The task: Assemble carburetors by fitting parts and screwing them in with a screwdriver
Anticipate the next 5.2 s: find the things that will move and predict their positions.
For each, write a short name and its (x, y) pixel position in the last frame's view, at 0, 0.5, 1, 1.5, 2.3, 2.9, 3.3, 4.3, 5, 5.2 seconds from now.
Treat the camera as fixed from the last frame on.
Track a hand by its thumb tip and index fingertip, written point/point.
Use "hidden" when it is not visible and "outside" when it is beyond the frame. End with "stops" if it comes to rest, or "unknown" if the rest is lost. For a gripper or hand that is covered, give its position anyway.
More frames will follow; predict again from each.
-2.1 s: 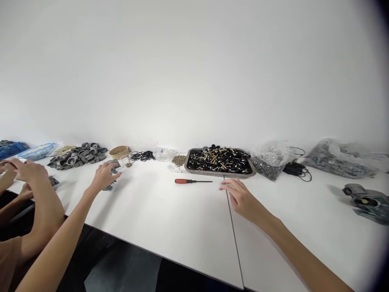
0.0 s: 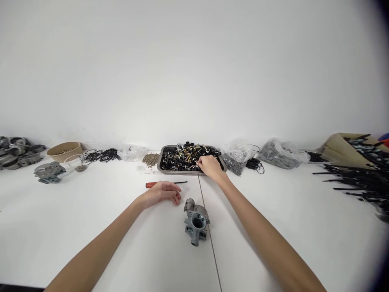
grey metal carburetor body: (196, 221) (196, 221) (196, 221) (196, 221) (197, 224) (198, 225) (203, 241) (198, 241) stops
brass shaft with black lever end: hidden (192, 163) (175, 179) (167, 207) (178, 213) (180, 221) (193, 241) (186, 241) stops
left hand: (178, 194)/(181, 192) (175, 181)/(174, 180) (176, 181)/(174, 180) (164, 204)/(170, 195) (175, 213)/(178, 205) (180, 226)/(184, 214) (188, 249)/(196, 230) (183, 240)/(180, 234) (185, 247)/(185, 238) (185, 251)/(187, 241)
right hand: (196, 163)/(199, 165) (193, 162)/(192, 165) (178, 177)/(179, 180) (190, 195)/(185, 195) (192, 198)/(185, 210) (193, 198)/(186, 211) (192, 208)/(187, 228) stops

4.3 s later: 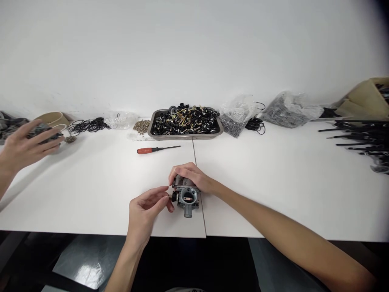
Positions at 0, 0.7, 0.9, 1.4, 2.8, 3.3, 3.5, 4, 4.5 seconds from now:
red-handled screwdriver: (155, 149) (155, 149) (155, 149) (155, 149) hidden (114, 136) stops
left hand: (169, 195)/(168, 191) (171, 200)/(172, 194) (171, 204)/(173, 196) (162, 195)/(165, 188) unknown
right hand: (175, 169)/(172, 185) (175, 168)/(173, 185) (175, 169)/(173, 186) (175, 170)/(169, 180) (192, 133)/(188, 133) (200, 113)/(197, 114) (196, 120)/(195, 121) (196, 119)/(196, 120) (196, 114)/(195, 118)

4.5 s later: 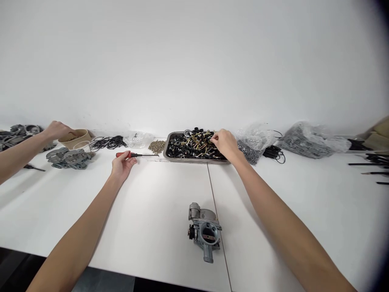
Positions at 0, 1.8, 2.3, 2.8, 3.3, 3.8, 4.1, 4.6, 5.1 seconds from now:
red-handled screwdriver: (134, 155) hidden hidden (135, 155) (135, 156) (137, 152) (138, 149) (175, 172) (177, 174)
round brass valve plate: hidden (213, 216) (209, 217) (209, 230) (210, 235) stops
right hand: (212, 139)/(211, 142) (214, 215)/(210, 217) (210, 216)/(204, 207) (209, 227)/(207, 220) (208, 232)/(203, 229) (204, 206)/(202, 206) (205, 188)/(204, 190) (203, 197)/(200, 187) (202, 196)/(203, 194)

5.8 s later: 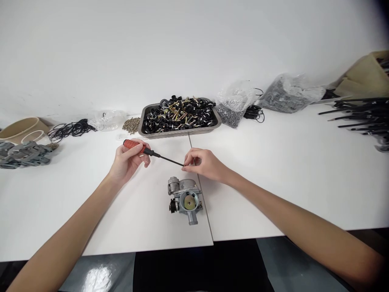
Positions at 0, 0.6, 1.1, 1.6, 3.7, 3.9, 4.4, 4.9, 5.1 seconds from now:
red-handled screwdriver: (149, 152) (176, 109) (145, 114) hidden hidden (179, 149) (183, 146) (183, 150) (180, 154)
small brass screw: (185, 166) (188, 162) (168, 180) hidden hidden (171, 195) (174, 197) (171, 197) (165, 197)
left hand: (143, 147)/(144, 146) (190, 120)/(183, 68) (169, 125)/(159, 73) unknown
right hand: (182, 169)/(187, 168) (184, 171)/(192, 167) (199, 222)/(166, 181) (187, 233)/(168, 209) (182, 220)/(170, 203) stops

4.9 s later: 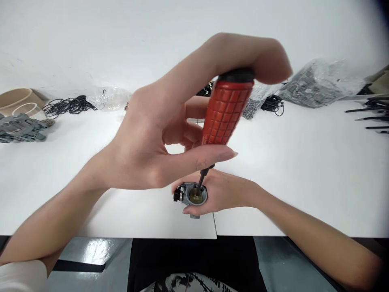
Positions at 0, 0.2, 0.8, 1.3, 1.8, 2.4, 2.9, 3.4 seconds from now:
right hand: (188, 212)/(175, 195) (188, 212)/(175, 194) (187, 209)/(174, 194) (202, 199)/(177, 158) unknown

